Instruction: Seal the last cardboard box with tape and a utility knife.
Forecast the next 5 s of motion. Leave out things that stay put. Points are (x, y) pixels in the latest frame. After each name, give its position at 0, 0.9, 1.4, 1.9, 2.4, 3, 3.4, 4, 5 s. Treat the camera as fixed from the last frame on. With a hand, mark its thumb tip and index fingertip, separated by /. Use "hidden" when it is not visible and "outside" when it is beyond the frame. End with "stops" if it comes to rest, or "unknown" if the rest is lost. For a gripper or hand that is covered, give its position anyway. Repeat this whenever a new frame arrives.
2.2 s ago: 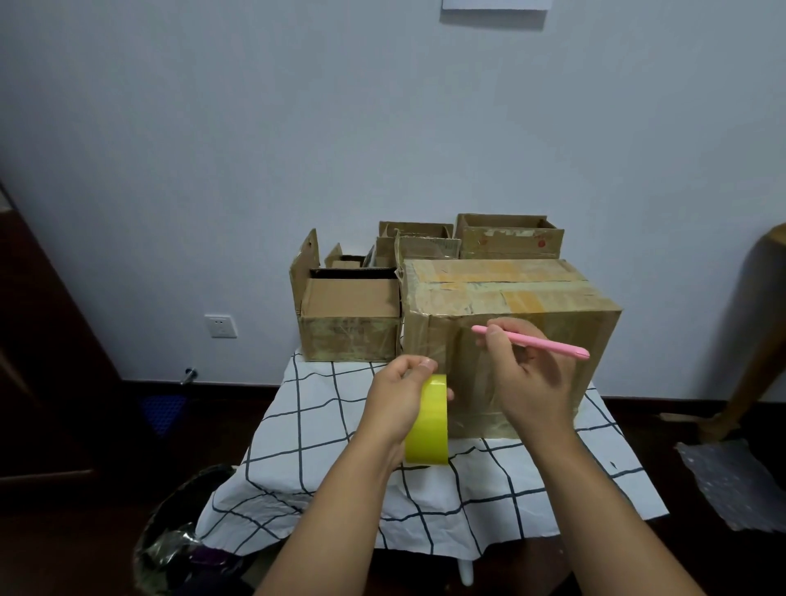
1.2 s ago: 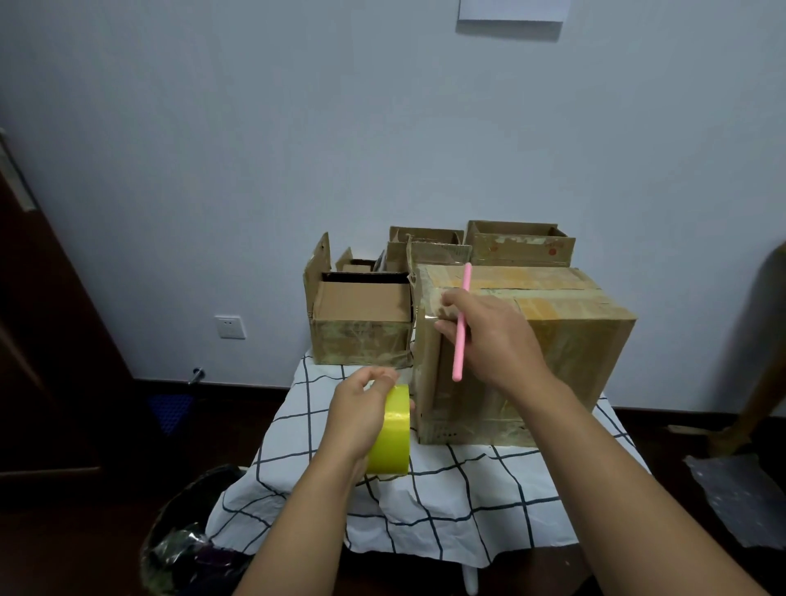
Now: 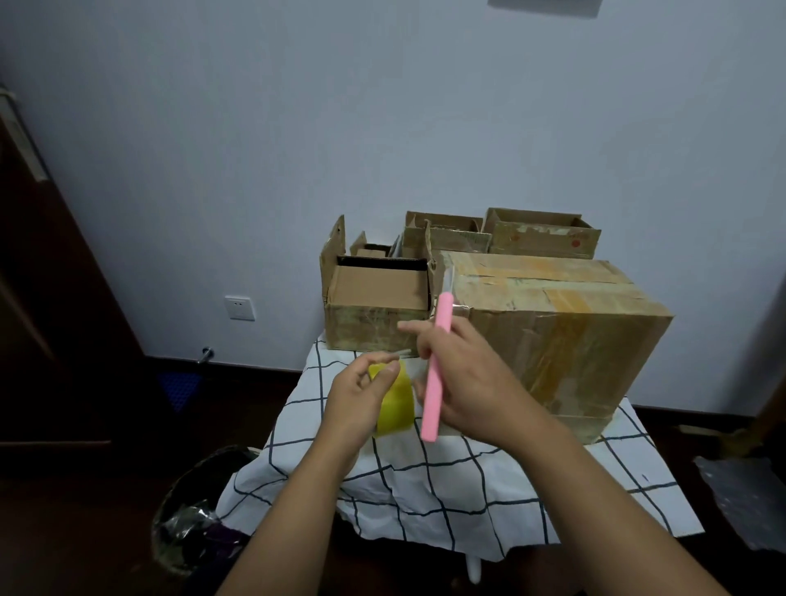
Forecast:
yellow roll of packing tape: (393, 399) (366, 390) (371, 435) (373, 433) (365, 401) (320, 394) (339, 398) (374, 415) (374, 415)
pink utility knife: (437, 358) (401, 349) (409, 344) (405, 348) (405, 378) (344, 403) (352, 414) (372, 369) (513, 302)
left hand: (397, 361)/(403, 357) (381, 373)/(362, 337) (364, 362)/(369, 346) (374, 360)/(378, 368) (362, 356)/(367, 365) (296, 372)/(302, 373) (309, 394)/(315, 393) (319, 326)/(323, 319) (474, 317)/(472, 280)
right hand: (414, 383)/(410, 345) (383, 366)/(387, 352) (392, 356)/(394, 343) (387, 363)/(391, 347) (361, 397)/(397, 372) (339, 417)/(338, 400) (353, 424)/(346, 414) (357, 379)/(362, 362) (477, 311)/(469, 292)

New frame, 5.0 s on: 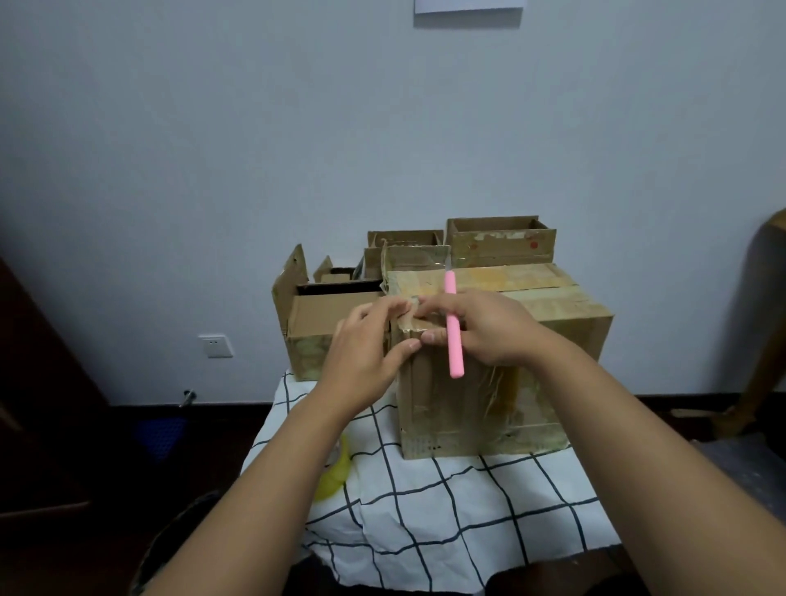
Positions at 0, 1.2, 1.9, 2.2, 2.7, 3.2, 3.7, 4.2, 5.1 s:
pink utility knife: (453, 320) (454, 319) (454, 322) (454, 322) (455, 300) (454, 304) (455, 304) (454, 304) (428, 278)
left hand: (416, 340)/(412, 302) (406, 344)/(403, 319) (433, 313)/(393, 286) (412, 314)/(397, 289) (422, 285)/(392, 267) (395, 275)/(398, 268) (410, 279)/(396, 270) (419, 287)/(398, 280) (313, 370)/(314, 368)
right hand: (417, 333)/(411, 313) (422, 337)/(415, 317) (418, 333)/(414, 317) (422, 342)/(417, 323) (429, 318)/(430, 310) (428, 319)/(429, 315) (428, 320)/(431, 314) (428, 319)/(433, 314) (411, 297)/(411, 284)

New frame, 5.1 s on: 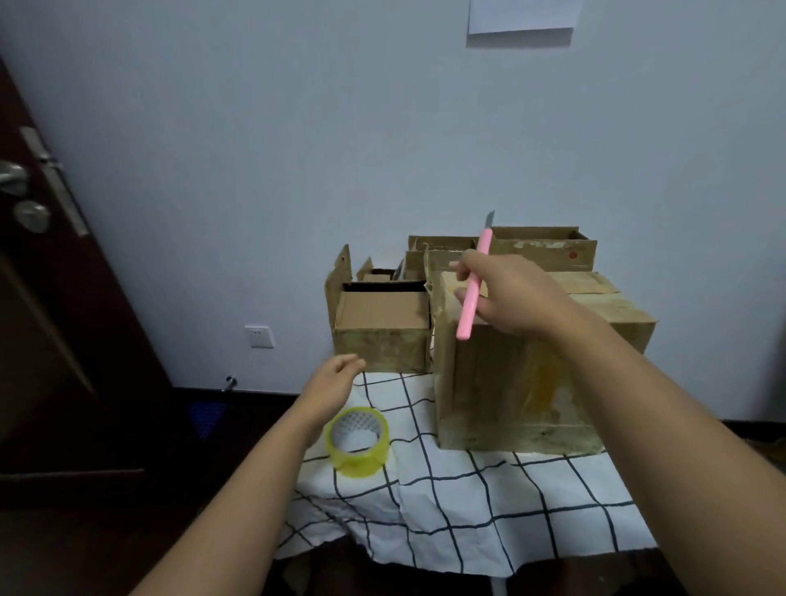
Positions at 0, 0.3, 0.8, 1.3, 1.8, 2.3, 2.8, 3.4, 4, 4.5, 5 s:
yellow roll of packing tape: (357, 440) (357, 440) (350, 442) (341, 408) (448, 337) (737, 358) (725, 374) (708, 399) (682, 381) (675, 392) (671, 397)
pink utility knife: (475, 278) (378, 397) (372, 456) (376, 425) (491, 374) outside outside (768, 355) (713, 329) (702, 339) (703, 349)
left hand: (361, 358)/(361, 357) (316, 440)/(316, 426) (331, 457)/(326, 433) (306, 393)/(306, 379) (403, 283)/(415, 292) (672, 220)/(680, 236) (643, 226)/(648, 245) (589, 229)/(596, 239) (584, 238)/(592, 245) (582, 259)/(586, 264) (585, 260)/(586, 257)
right hand: (459, 294)/(459, 283) (366, 404)/(366, 394) (374, 468)/(358, 447) (354, 435)/(353, 416) (453, 381)/(462, 361) (740, 312)/(785, 371) (749, 350)/(747, 374) (708, 336)/(727, 330) (685, 319)/(693, 319) (681, 334)/(684, 329) (665, 336)/(682, 342)

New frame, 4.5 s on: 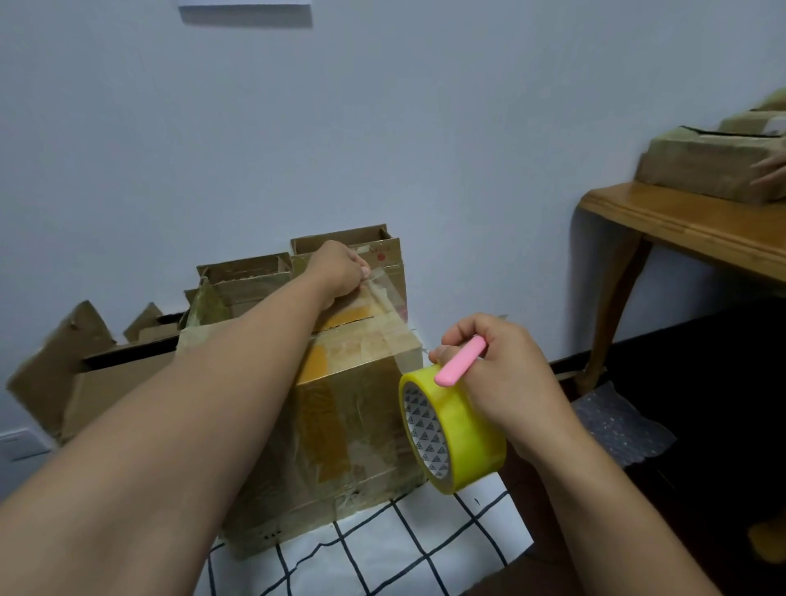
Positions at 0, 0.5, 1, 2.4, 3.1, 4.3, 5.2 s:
yellow roll of packing tape: (450, 428) (445, 438) (441, 438) (442, 499) stops
pink utility knife: (463, 359) (464, 371) (463, 376) (478, 456) (557, 409) (498, 370) (500, 384)
left hand: (366, 270)/(371, 275) (369, 271)/(372, 266) (398, 264)/(375, 293) (410, 386)/(383, 376) (430, 459)/(408, 421) (434, 458)/(398, 402) (433, 455)/(396, 400)
right hand: (445, 355)/(443, 353) (429, 364)/(443, 370) (427, 366)/(445, 375) (447, 455)/(468, 462) (527, 379)/(502, 401) (467, 369)/(452, 373) (465, 376)/(452, 376)

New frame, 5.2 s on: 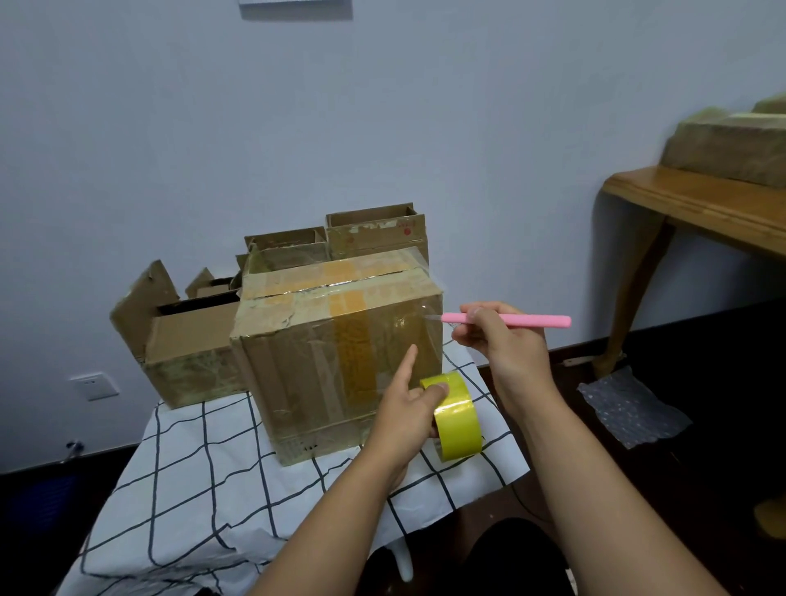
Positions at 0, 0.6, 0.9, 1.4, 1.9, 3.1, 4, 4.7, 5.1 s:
yellow roll of packing tape: (453, 415) (449, 415) (451, 416) (454, 415) (444, 432) (292, 507) (173, 459) (180, 473) (151, 479)
pink utility knife: (501, 320) (550, 317) (508, 326) (510, 322) (500, 365) (302, 444) (190, 458) (232, 483) (237, 499)
left hand: (445, 381)/(416, 340) (437, 380)/(411, 340) (438, 381)/(415, 340) (444, 381)/(415, 339) (436, 400)/(423, 368) (264, 484)/(258, 473) (142, 477)/(117, 433) (191, 482)/(168, 430) (194, 396)/(173, 361)
right hand: (473, 314)/(462, 312) (522, 302)/(514, 301) (485, 305)/(471, 306) (484, 311)/(467, 309) (473, 341)/(479, 361) (261, 456)/(281, 431) (189, 453)/(181, 405) (234, 506)/(245, 480) (274, 340)/(274, 347)

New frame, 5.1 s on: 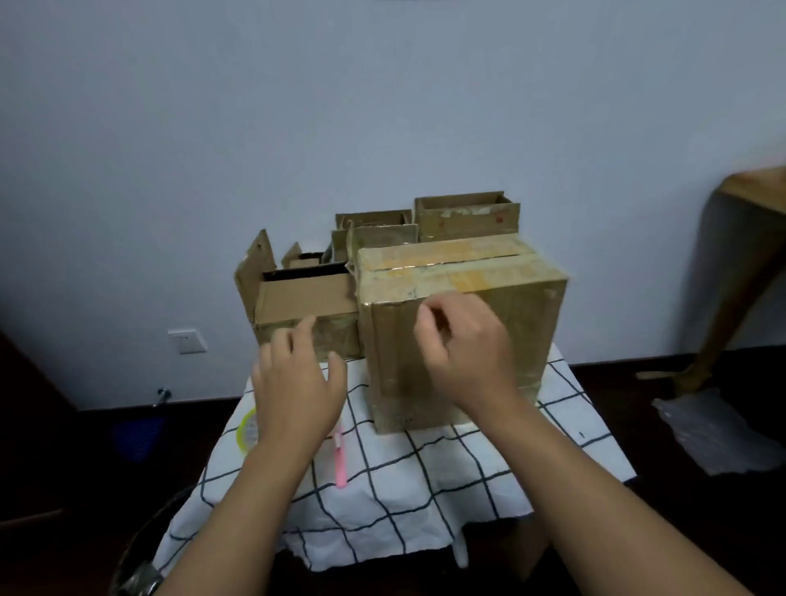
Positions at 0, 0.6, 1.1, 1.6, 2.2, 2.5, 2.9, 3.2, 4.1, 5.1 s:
left hand: (330, 353)/(310, 319) (561, 262)/(559, 250) (566, 286)/(549, 276) (567, 290)/(557, 265) (568, 272)/(564, 250) (572, 274)/(561, 263) (572, 277)/(553, 269) (533, 242)/(530, 230) (543, 239)/(535, 247) (542, 209)/(525, 201)
right hand: (427, 307)/(419, 314) (588, 286)/(580, 278) (577, 269)/(570, 282) (578, 283)/(571, 261) (570, 285)/(561, 273) (587, 272)/(571, 274) (580, 232)/(531, 242) (559, 252)/(534, 246) (580, 259)/(550, 248) (571, 266)/(551, 267)

